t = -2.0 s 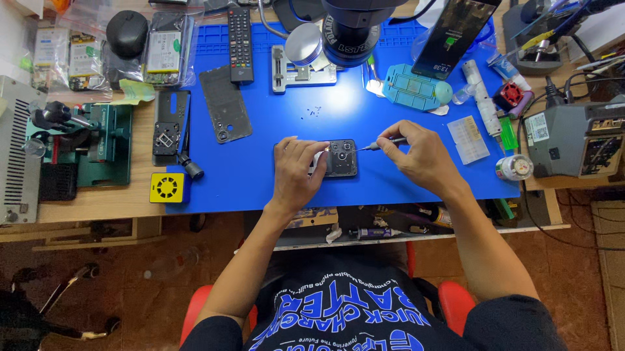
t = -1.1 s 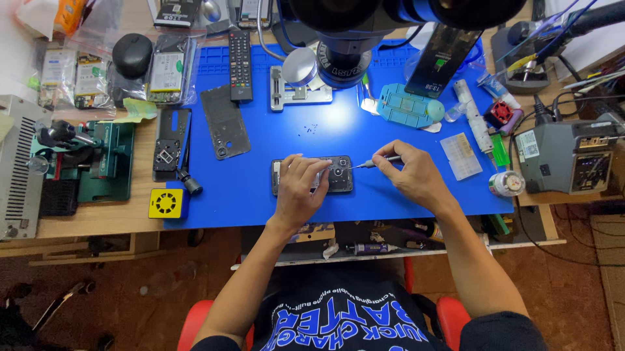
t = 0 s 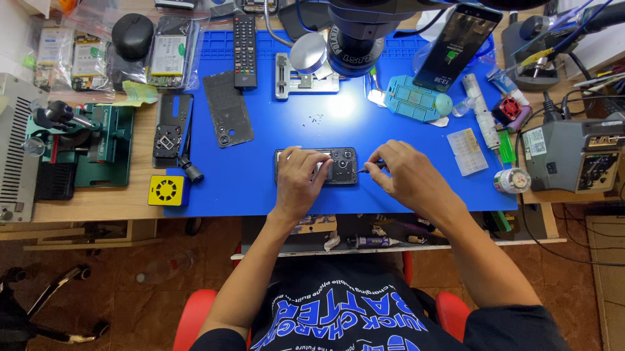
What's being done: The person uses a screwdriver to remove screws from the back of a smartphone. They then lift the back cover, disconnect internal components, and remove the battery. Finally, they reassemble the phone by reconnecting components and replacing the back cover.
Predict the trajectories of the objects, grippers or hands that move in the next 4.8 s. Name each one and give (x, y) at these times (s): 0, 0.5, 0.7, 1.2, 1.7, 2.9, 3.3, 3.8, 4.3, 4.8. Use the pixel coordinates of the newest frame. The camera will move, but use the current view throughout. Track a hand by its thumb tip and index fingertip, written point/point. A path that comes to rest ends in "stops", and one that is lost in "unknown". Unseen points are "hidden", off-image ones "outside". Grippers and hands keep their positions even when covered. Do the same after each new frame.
gray precision screwdriver: (377, 167) (370, 168) (367, 168) (360, 169) (375, 154) hidden hidden hidden (352, 151) hidden
left hand: (330, 162)/(329, 157) (331, 160)/(327, 157) (332, 165)/(329, 162) (331, 166)/(329, 163) (330, 168)/(330, 165) (318, 114)/(319, 106) (320, 153)/(324, 148) (328, 172)/(335, 164) (331, 165)/(328, 161) (314, 127)/(315, 119)
right hand: (368, 166)/(373, 164) (353, 175)/(356, 168) (355, 173)/(357, 159) (363, 178)/(355, 162) (372, 161)/(372, 151) (338, 173)/(338, 163) (336, 164)/(342, 149) (341, 171)/(341, 156) (349, 158)/(349, 149) (351, 173)/(353, 169)

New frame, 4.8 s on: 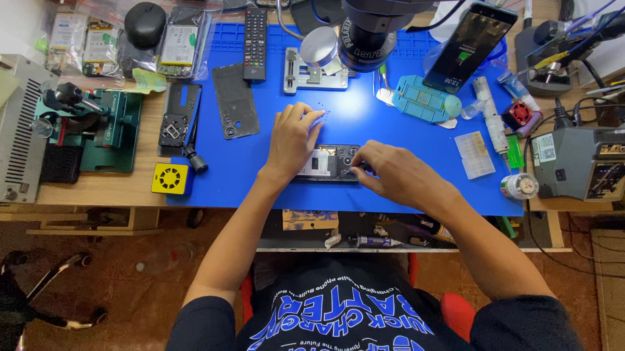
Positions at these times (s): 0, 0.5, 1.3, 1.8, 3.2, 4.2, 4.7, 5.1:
left hand: (321, 123)/(322, 116) (335, 172)/(336, 167) (340, 175)/(337, 172) (340, 177)/(338, 172) (339, 176)/(338, 171) (343, 175)/(340, 174) (337, 162)/(333, 161) (319, 115)/(319, 111)
right hand: (355, 171)/(358, 167) (343, 172)/(356, 168) (338, 174)/(340, 154) (341, 174)/(342, 164) (343, 176)/(340, 149) (379, 165)/(386, 142) (363, 175)/(366, 152) (357, 181)/(350, 158)

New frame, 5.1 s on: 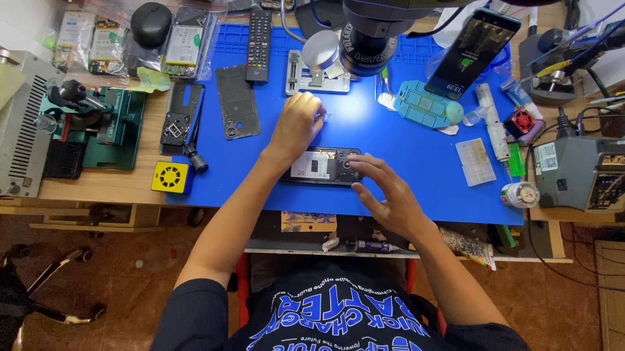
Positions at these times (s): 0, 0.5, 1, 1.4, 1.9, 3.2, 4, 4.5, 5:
black smartphone with open back: (320, 166) (314, 165) (313, 168) (317, 168) (321, 166) (321, 165) (327, 165) (325, 156) (320, 146)
gray precision screwdriver: hidden hidden hidden hidden (381, 159) (382, 139) (398, 138) stops
left hand: (321, 117)/(320, 113) (348, 183)/(345, 173) (353, 184)/(350, 178) (349, 184)/(346, 174) (352, 168)/(348, 165) (309, 187)/(308, 144) (307, 164)/(309, 162) (308, 161)/(308, 157) (301, 156)/(298, 145)
right hand: (355, 185)/(349, 162) (360, 171)/(370, 175) (352, 181)/(346, 164) (357, 185)/(363, 163) (381, 166)/(378, 157) (384, 144)/(386, 136) (398, 142)/(400, 135) stops

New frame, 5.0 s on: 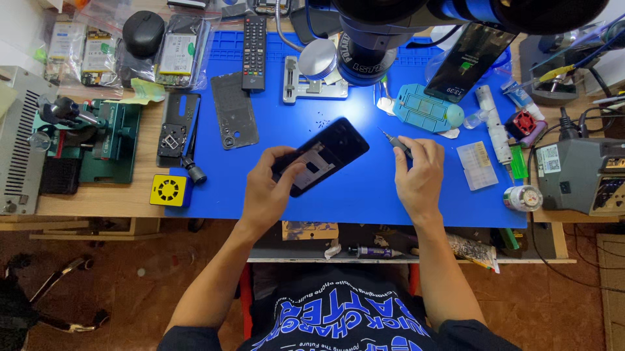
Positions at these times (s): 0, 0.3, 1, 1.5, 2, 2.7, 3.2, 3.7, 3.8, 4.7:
black smartphone with open back: (320, 157) (320, 160) (316, 158) (297, 159) (341, 169) (374, 176) (407, 163) (448, 144) (454, 139) (499, 90)
gray precision screwdriver: (401, 145) (400, 145) (404, 140) (421, 136) (427, 139) stops
left hand: (301, 165)/(298, 153) (301, 167)/(314, 162) (299, 164)/(314, 157) (300, 173)/(306, 154) (356, 197)/(343, 152) (391, 204)/(374, 154) (427, 192)/(407, 141) (475, 179)/(444, 124) (484, 173)/(450, 120) (542, 139)/(480, 77)
right hand: (397, 147)/(400, 140) (397, 147)/(400, 140) (405, 144)/(408, 136) (422, 144)/(425, 133) (536, 61)/(539, 48) outside outside outside outside (609, 32)/(606, 21)

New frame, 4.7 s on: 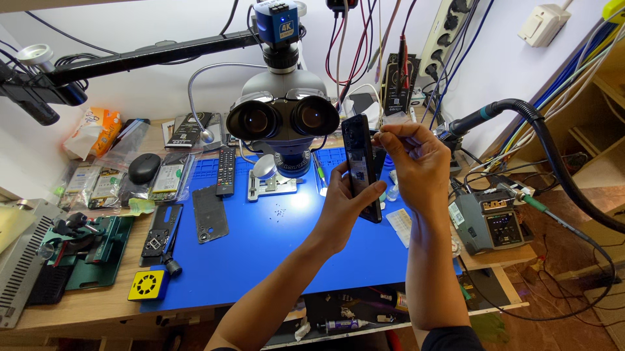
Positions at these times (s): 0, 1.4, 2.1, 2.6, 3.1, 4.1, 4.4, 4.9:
black smartphone with open back: (361, 168) (356, 171) (344, 207) (264, 233) (256, 230) (253, 221) stops
left hand: (384, 188)/(357, 163) (376, 201)/(335, 143) (360, 231)/(326, 179) (282, 260)/(252, 220) (268, 254)/(238, 217) (269, 240)/(235, 209) (266, 240)/(234, 210) (263, 242)/(233, 210)
right hand: (383, 133)/(383, 129) (391, 145)/(393, 146) (400, 126)/(405, 127) (432, 182)/(430, 175) (282, 218)/(286, 211) (276, 208)/(279, 204) (276, 208)/(277, 206) (274, 212)/(276, 209)

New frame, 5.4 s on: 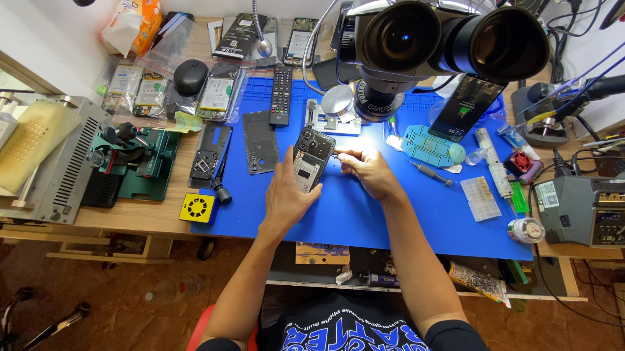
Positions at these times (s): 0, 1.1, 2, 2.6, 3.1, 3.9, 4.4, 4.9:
black smartphone with open back: (310, 162) (293, 157) (294, 158) (329, 179) (328, 179) (321, 179) stops
crumpled white tissue scrap: (344, 277) (344, 277) (344, 277) (344, 277) (344, 277) (344, 277) (344, 278) (368, 257)
left hand: (321, 188)/(291, 146) (315, 171)/(281, 139) (317, 174)/(283, 141) (328, 213)/(319, 164) (320, 180)/(299, 148) (303, 172)/(296, 160) stops
right hand: (339, 156)/(336, 151) (338, 178)/(331, 176) (341, 151)/(337, 148) (362, 160)/(348, 159) (372, 186)/(357, 180) (401, 204)/(397, 197) (348, 278)/(345, 275) (341, 287)/(347, 284)

